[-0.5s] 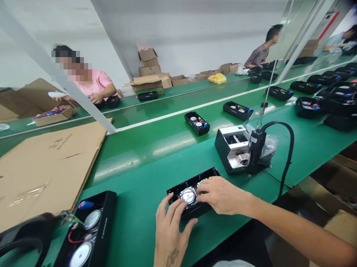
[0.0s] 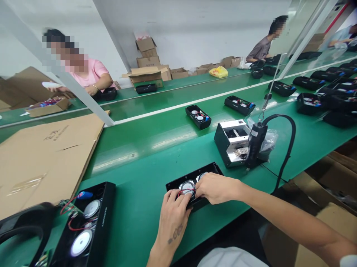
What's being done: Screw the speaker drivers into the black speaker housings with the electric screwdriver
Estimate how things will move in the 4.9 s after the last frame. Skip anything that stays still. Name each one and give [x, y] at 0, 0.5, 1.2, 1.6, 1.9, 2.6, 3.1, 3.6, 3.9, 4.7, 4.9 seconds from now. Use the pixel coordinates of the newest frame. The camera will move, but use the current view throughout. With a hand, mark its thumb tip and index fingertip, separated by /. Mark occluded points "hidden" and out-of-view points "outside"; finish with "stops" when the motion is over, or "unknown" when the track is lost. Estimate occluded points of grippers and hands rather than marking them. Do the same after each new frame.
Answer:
black electric screwdriver: [255, 144] [255, 144] [255, 144] [255, 144] [260, 146] [266, 132] [265, 130] [278, 163] [267, 163] [272, 165] [282, 161]
black speaker housing: [194, 186] [195, 184] [197, 183] [202, 191] [202, 190] [204, 187] [207, 186] [208, 184] [206, 185] [207, 184] [208, 182]
left hand: [185, 204]/[193, 195] [192, 193]/[188, 177] [194, 193]/[190, 182] [194, 210]/[197, 208] [196, 204]/[198, 206] [199, 203]/[199, 202] [203, 200]/[202, 202] [203, 199]/[204, 200] [201, 201]/[203, 201] [202, 201]/[204, 201] [209, 202]/[207, 195]
right hand: [203, 196]/[203, 202] [197, 193]/[190, 184] [195, 195]/[193, 188] [252, 149]/[263, 136] [244, 149]/[248, 147] [246, 141]/[252, 133] [243, 139]/[249, 135] [243, 172]/[249, 159] [234, 173]/[238, 160] [236, 174]/[243, 163] [245, 172]/[250, 162]

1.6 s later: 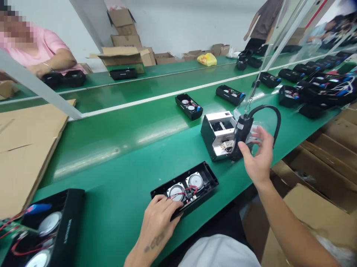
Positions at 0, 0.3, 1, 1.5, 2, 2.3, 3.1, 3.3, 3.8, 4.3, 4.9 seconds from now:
black electric screwdriver: [241, 137] [245, 139] [252, 125] [252, 122] [264, 160] [252, 159] [257, 162] [268, 158] [249, 165] [268, 165] [250, 158]
black speaker housing: [185, 190] [185, 189] [187, 185] [189, 184] stops
left hand: [178, 209]/[181, 206] [180, 204]/[181, 206] [183, 201]/[183, 200] [186, 199]/[186, 201] [187, 197]/[188, 198] [185, 199]/[187, 198] [186, 199]/[188, 199] [193, 201]/[191, 193] [189, 196]/[194, 195] [195, 201]/[191, 197] [193, 198]/[190, 198]
right hand: [236, 143]/[248, 129] [229, 143]/[233, 140] [231, 135]/[237, 127] [228, 133]/[234, 129] [227, 171]/[233, 156] [217, 172]/[222, 157] [220, 172]/[227, 161] [229, 172]/[234, 160] [213, 179]/[219, 167] [224, 174]/[232, 163] [218, 167]/[224, 159]

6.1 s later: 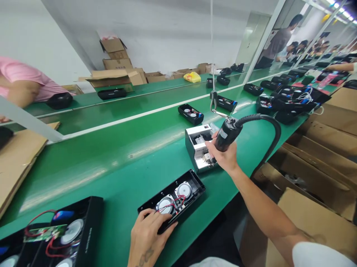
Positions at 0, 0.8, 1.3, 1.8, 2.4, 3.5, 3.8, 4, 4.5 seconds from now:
black electric screwdriver: [225, 136] [186, 190] [174, 194] [240, 131] [233, 138] [185, 189] [177, 195] [173, 216] [203, 192]
black speaker housing: [173, 200] [164, 207] [161, 206] [173, 200] [174, 200] [165, 207] [163, 206] [165, 203] [169, 201]
left hand: [171, 218]/[168, 218] [171, 217]/[167, 220] [167, 217]/[168, 219] [171, 217]/[165, 218] [170, 219]/[164, 220] [170, 217]/[167, 219] [168, 216]/[168, 221] [163, 218]/[168, 223] [170, 220]/[170, 218]
right hand: [205, 142]/[211, 140] [154, 212]/[159, 195] [145, 218]/[151, 203] [214, 136]/[223, 131] [211, 141]/[216, 136] [154, 212]/[157, 196] [148, 219]/[152, 205] [144, 233]/[149, 232] [171, 212]/[178, 195]

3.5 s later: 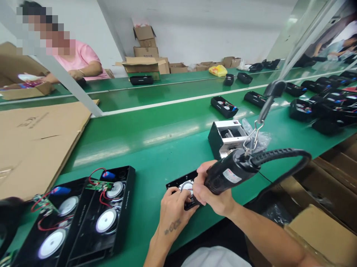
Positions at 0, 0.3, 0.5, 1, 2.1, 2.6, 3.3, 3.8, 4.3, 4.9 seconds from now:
black electric screwdriver: [228, 173] [216, 177] [211, 195] [245, 179] [267, 163] [270, 163] [269, 166] [267, 166] [272, 165] [274, 168]
black speaker housing: [190, 188] [188, 187] [191, 184] [194, 184] [194, 184] [196, 184] [199, 185] [185, 168] [166, 120] [165, 121]
left hand: [193, 198]/[191, 199] [192, 197]/[191, 200] [188, 197]/[191, 202] [194, 201]/[193, 199] [203, 181]/[205, 187] [205, 181]/[208, 188] [184, 163]/[184, 155] [169, 162]/[165, 166] [165, 120]/[158, 118] [237, 177]/[238, 177]
right hand: [194, 187]/[200, 173] [187, 192]/[193, 181] [183, 202]/[190, 202] [213, 190]/[219, 177] [251, 162]/[252, 157] [253, 163]/[253, 158] [253, 165]/[252, 159] [251, 165]/[250, 159] [255, 165]/[253, 159] [256, 167]/[257, 160]

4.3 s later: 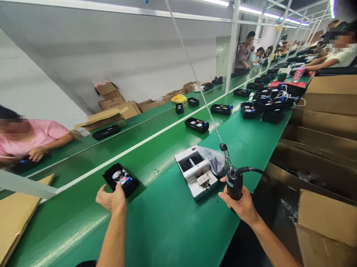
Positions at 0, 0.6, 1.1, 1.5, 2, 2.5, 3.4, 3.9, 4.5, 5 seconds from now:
black electric screwdriver: [234, 185] [239, 187] [218, 186] [196, 185] stops
black speaker housing: outside outside outside outside outside [162, 246] [171, 239] [171, 237] [167, 229] [173, 223]
left hand: [125, 176]/[118, 177] [220, 205]/[220, 205] [173, 208]/[173, 199] outside outside outside/[134, 251] outside outside/[166, 256] outside outside

